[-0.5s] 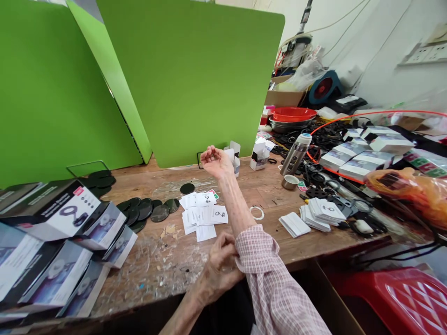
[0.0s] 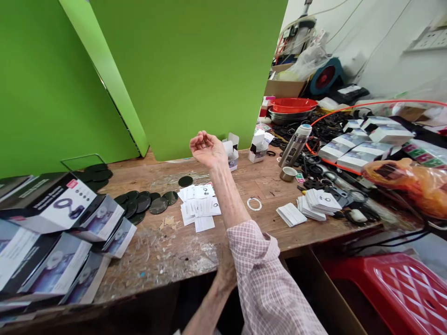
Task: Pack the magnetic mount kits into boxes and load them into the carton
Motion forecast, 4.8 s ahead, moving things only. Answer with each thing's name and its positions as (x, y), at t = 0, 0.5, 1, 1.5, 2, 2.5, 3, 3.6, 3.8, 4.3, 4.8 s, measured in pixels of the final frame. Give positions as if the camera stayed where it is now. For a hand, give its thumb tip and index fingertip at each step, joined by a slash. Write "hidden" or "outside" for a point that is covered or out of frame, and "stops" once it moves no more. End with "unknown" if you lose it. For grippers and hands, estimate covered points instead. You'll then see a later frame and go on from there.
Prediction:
black and white product box: (230, 155) (230, 155) (230, 155) (230, 155) (230, 155) (230, 155) (239, 167) (224, 225) stops
black round disc: (170, 198) (170, 198) (170, 198) (170, 198) (170, 198) (170, 198) (170, 198) (171, 195) (171, 196) (165, 193) (201, 183)
white instruction leaflet: (213, 206) (213, 206) (213, 206) (213, 206) (213, 206) (213, 206) (213, 206) (216, 203) (216, 202) (221, 187) (213, 181)
right hand: (202, 135)/(204, 131) (247, 140)/(245, 145) (205, 174)/(207, 170) (210, 174)/(211, 169) (212, 175)/(212, 172) (235, 152)/(239, 150) (251, 168)/(251, 172) (224, 202)/(219, 198) (217, 202)/(213, 201) (223, 181)/(223, 184) (208, 174)/(210, 178)

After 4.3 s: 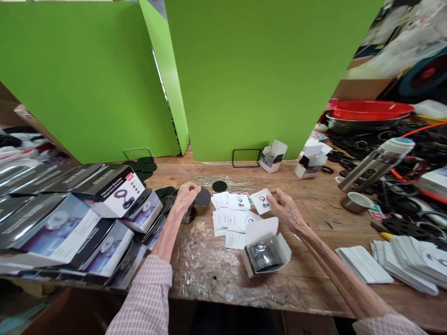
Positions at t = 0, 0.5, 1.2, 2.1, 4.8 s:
black and white product box: (265, 250) (265, 250) (260, 252) (246, 254) (144, 263)
black round disc: (202, 196) (245, 195) (254, 248) hidden hidden
left hand: (204, 189)/(200, 192) (244, 187)/(236, 190) (250, 250)/(246, 229) (237, 260)/(225, 233) unknown
right hand: (268, 197)/(267, 199) (256, 187)/(254, 190) (269, 248)/(256, 246) (263, 265)/(251, 245) (267, 167)/(264, 158)

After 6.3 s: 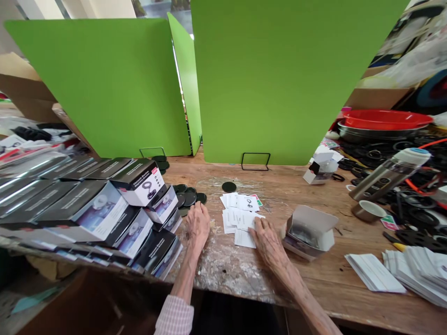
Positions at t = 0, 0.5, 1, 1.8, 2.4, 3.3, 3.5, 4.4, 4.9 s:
black and white product box: (309, 234) (309, 234) (309, 234) (306, 233) (305, 239) (305, 243) (306, 247) (302, 252) (179, 220)
black round disc: (207, 216) (219, 225) (227, 222) (306, 225) (301, 234) hidden hidden hidden hidden
left hand: (201, 206)/(203, 205) (213, 218)/(216, 223) (223, 217)/(220, 217) (292, 233)/(295, 218) (289, 240)/(293, 223) (294, 240)/(294, 222) (298, 254)/(298, 234) (278, 262)/(282, 244) (216, 268)/(215, 249)
right hand: (255, 228)/(252, 219) (253, 235)/(252, 241) (255, 214)/(250, 222) (327, 232)/(310, 224) (325, 234)/(304, 226) (323, 248)/(323, 234) (318, 262)/(316, 242) unknown

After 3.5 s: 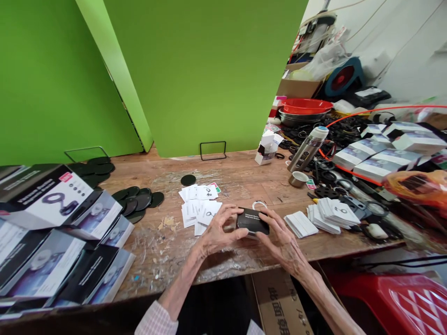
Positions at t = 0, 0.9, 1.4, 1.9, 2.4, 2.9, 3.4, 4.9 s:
black and white product box: (252, 222) (247, 228) (124, 232) (128, 231) stops
black and white product box: (266, 149) (266, 149) (266, 149) (263, 156) (260, 162) (208, 239) (173, 244) (180, 246)
white instruction leaflet: hidden hidden hidden (206, 215) (206, 215) (208, 216) (210, 218) (197, 222)
left hand: (245, 231)/(245, 213) (228, 244)/(231, 227) (173, 269)/(171, 250) (169, 248)/(171, 240) (167, 248)/(170, 240) (207, 258)/(192, 231) (172, 260)/(160, 243) (167, 264)/(158, 241)

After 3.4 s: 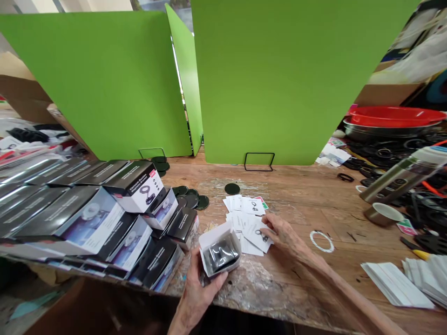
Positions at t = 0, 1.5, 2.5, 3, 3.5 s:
black and white product box: (220, 251) (222, 256) (240, 249) (244, 249) (243, 257)
left hand: (223, 270)/(210, 247) (221, 274)/(209, 245) (231, 253)/(229, 236) (234, 261)/(236, 244) (235, 273)/(233, 247)
right hand: (262, 229)/(262, 227) (241, 184)/(238, 186) (245, 246)/(236, 236) (256, 251)/(253, 234) (254, 273)/(249, 248)

